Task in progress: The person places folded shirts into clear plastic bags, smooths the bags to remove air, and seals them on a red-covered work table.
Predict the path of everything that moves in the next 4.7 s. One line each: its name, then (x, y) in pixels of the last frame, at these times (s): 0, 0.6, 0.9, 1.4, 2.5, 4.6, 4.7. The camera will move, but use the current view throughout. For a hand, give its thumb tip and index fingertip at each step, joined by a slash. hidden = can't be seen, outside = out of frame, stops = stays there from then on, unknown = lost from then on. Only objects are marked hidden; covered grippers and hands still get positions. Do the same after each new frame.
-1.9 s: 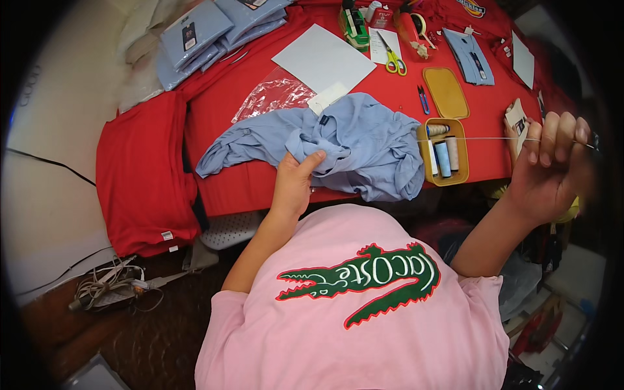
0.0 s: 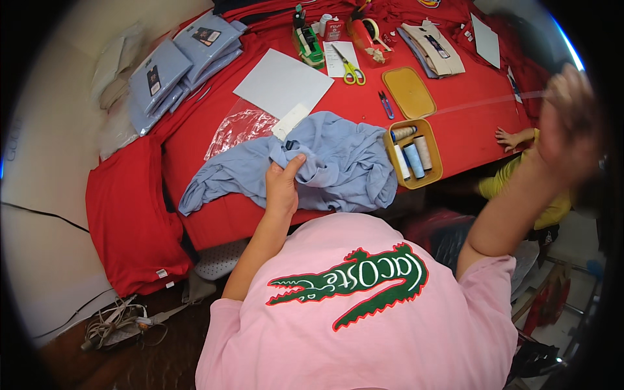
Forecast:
needle and thread: (478, 102) (297, 143) (314, 142) (318, 131) (361, 103) (419, 130) (425, 129)
blue thread snips: (386, 104) (387, 106) (360, 111) (320, 141) (370, 135) (425, 163) (425, 163)
left hand: (301, 155)/(300, 145) (300, 151)/(292, 148) (318, 144)/(313, 142) (316, 125)/(315, 127) (361, 103)/(358, 100) (394, 132)/(396, 130) (410, 133)/(412, 130)

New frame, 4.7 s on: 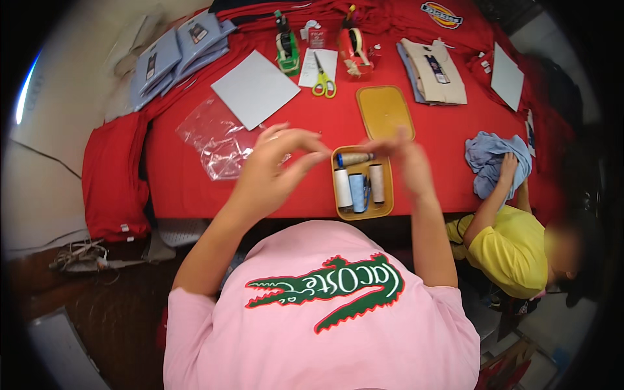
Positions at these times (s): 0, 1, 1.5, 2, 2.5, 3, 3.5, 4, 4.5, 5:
needle and thread: (330, 154) (371, 223) hidden hidden hidden hidden hidden hidden hidden hidden
yellow tub of thread spools: (362, 182) (362, 182) (362, 182) (362, 182) (363, 180) (365, 181) (360, 173) (357, 176) (365, 180) (337, 175)
yellow tub lid: (385, 114) (385, 114) (385, 114) (385, 114) (385, 114) (406, 122) (465, 167) (379, 203) (365, 178) (335, 174)
left hand: (307, 156)/(311, 153) (340, 205)/(339, 205) (353, 190)/(353, 169) (356, 192)/(356, 169) (363, 192)/(370, 175) (365, 177)/(363, 173) (400, 205)/(397, 196) (329, 182)/(333, 179) (346, 185)/(340, 185) (314, 180)/(308, 158)
right hand: (424, 131)/(421, 121) (420, 174)/(412, 175) (370, 189)/(368, 184) (371, 186)/(372, 184) (391, 154)/(392, 151) (410, 151)/(412, 145) (497, 189)/(502, 184) (374, 165)/(373, 157) (388, 167)/(392, 153) (358, 185)/(367, 164)

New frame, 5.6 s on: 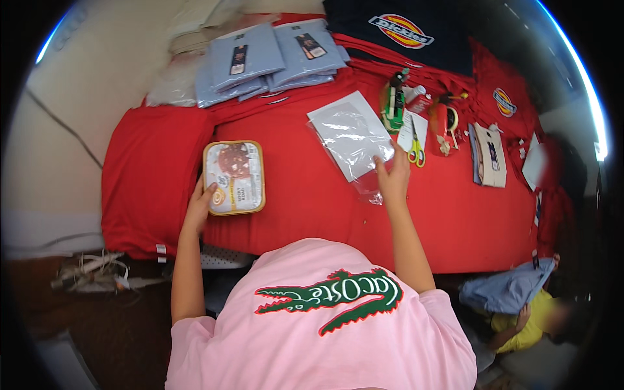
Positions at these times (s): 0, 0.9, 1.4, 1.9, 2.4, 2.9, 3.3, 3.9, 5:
clear plastic bag: (354, 151) (417, 241) (425, 273) (429, 288) (428, 288) (390, 301) (404, 299) (408, 292) (419, 301)
folded beige shirt: (490, 155) (490, 155) (490, 155) (487, 154) (410, 230) (397, 238) stops
left hand: (215, 183)/(210, 172) (419, 234)/(435, 217) (474, 190)/(466, 193) (474, 163)/(470, 154) (381, 241)/(376, 225) (381, 298)/(401, 264) (403, 298)/(403, 287) (407, 279)/(405, 278) (417, 337)/(426, 327)
right hand: (377, 160)/(394, 143) (455, 254)/(457, 239) (452, 295)/(450, 292) (449, 309)/(449, 305) (436, 311)/(438, 308) (410, 315)/(405, 314) (429, 314)/(432, 307) (454, 299)/(445, 294) (434, 298)/(432, 296)

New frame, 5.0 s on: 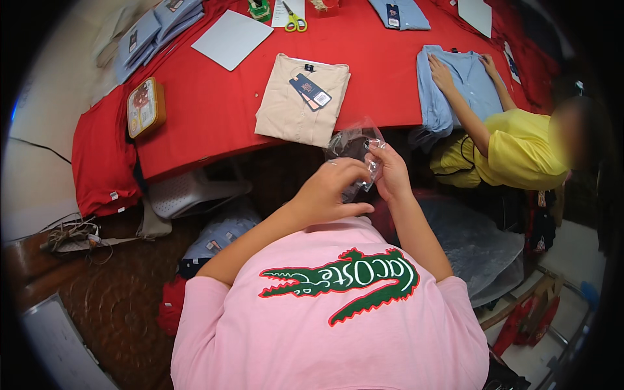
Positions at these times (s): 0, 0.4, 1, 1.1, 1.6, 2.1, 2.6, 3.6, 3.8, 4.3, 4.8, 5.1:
clear plastic bag: (355, 156) (361, 172) (309, 178) (305, 179) (300, 155) (302, 155) (300, 164) (299, 145) (299, 142) (300, 140) (299, 130) (300, 121)
left hand: (359, 197)/(361, 175) (331, 179)/(335, 175) (282, 170)/(281, 178) (281, 169)/(280, 175) (268, 141)/(266, 139) (270, 143)/(267, 143) (262, 155)/(259, 155) (270, 123)/(269, 116) (271, 117)/(268, 112) (272, 108)/(272, 103) (268, 99)/(267, 97) (271, 86)/(272, 87)
right hand: (373, 146)/(370, 145) (379, 179)/(388, 170) (342, 184)/(338, 178) (340, 177)/(336, 172) (338, 136)/(338, 131) (338, 136)/(341, 131) (336, 147)/(341, 140) (341, 122)/(342, 119) (340, 118)/(342, 114) (343, 113)/(344, 110) (345, 107)/(344, 101) (344, 97)/(345, 91)

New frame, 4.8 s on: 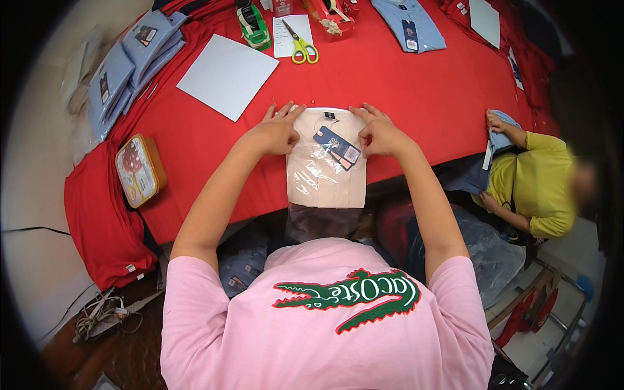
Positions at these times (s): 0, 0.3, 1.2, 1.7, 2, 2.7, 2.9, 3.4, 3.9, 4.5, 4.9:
clear plastic bag: (326, 185) (326, 175) (367, 95) (321, 147) (320, 139) (323, 141) stops
folded beige shirt: (327, 157) (327, 159) (357, 76) (321, 132) stops
left hand: (286, 150)/(285, 148) (288, 134)/(288, 134) (254, 87)/(246, 88) (286, 186)/(288, 171) (315, 166)/(315, 157) (302, 124)/(309, 111) (301, 118)/(309, 106) (320, 200)/(317, 179) (319, 190)/(313, 185) (303, 131)/(308, 107) unknown
right hand: (371, 155)/(370, 149) (369, 143)/(371, 138) (457, 119)/(466, 120) (364, 189)/(365, 180) (326, 201)/(322, 188) (325, 140)/(328, 134) (327, 163)/(330, 157) (338, 206)/(343, 185) (332, 217)/(330, 203) (325, 145)/(317, 125) (330, 141)/(326, 131)

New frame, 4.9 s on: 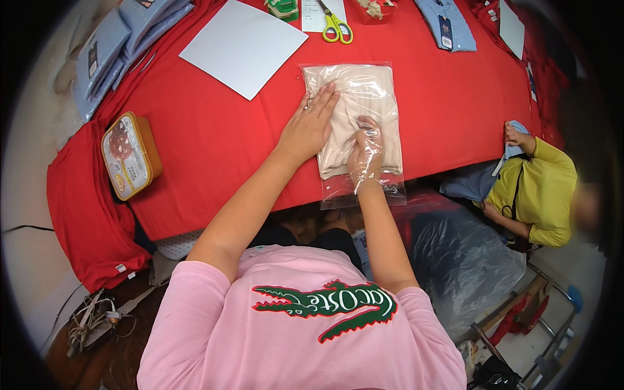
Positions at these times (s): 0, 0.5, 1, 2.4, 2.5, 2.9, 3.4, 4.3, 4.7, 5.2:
clear plastic bag: (354, 132) (356, 130) (358, 132) (356, 139) (355, 141) (354, 138) (352, 138) (344, 143) (350, 147) (354, 156)
folded beige shirt: (353, 120) (355, 120) (357, 123) (356, 128) (356, 129) (354, 126) (352, 126) (345, 132) (350, 138) (355, 148)
right hand: (355, 133)/(352, 121) (342, 132)/(346, 125) (350, 131)/(350, 111) (330, 230)/(340, 232) (339, 243)/(345, 245) (388, 155)/(402, 133) (386, 153)/(386, 143) (303, 146)/(302, 115) (319, 149)/(321, 128) (335, 217)/(331, 199)

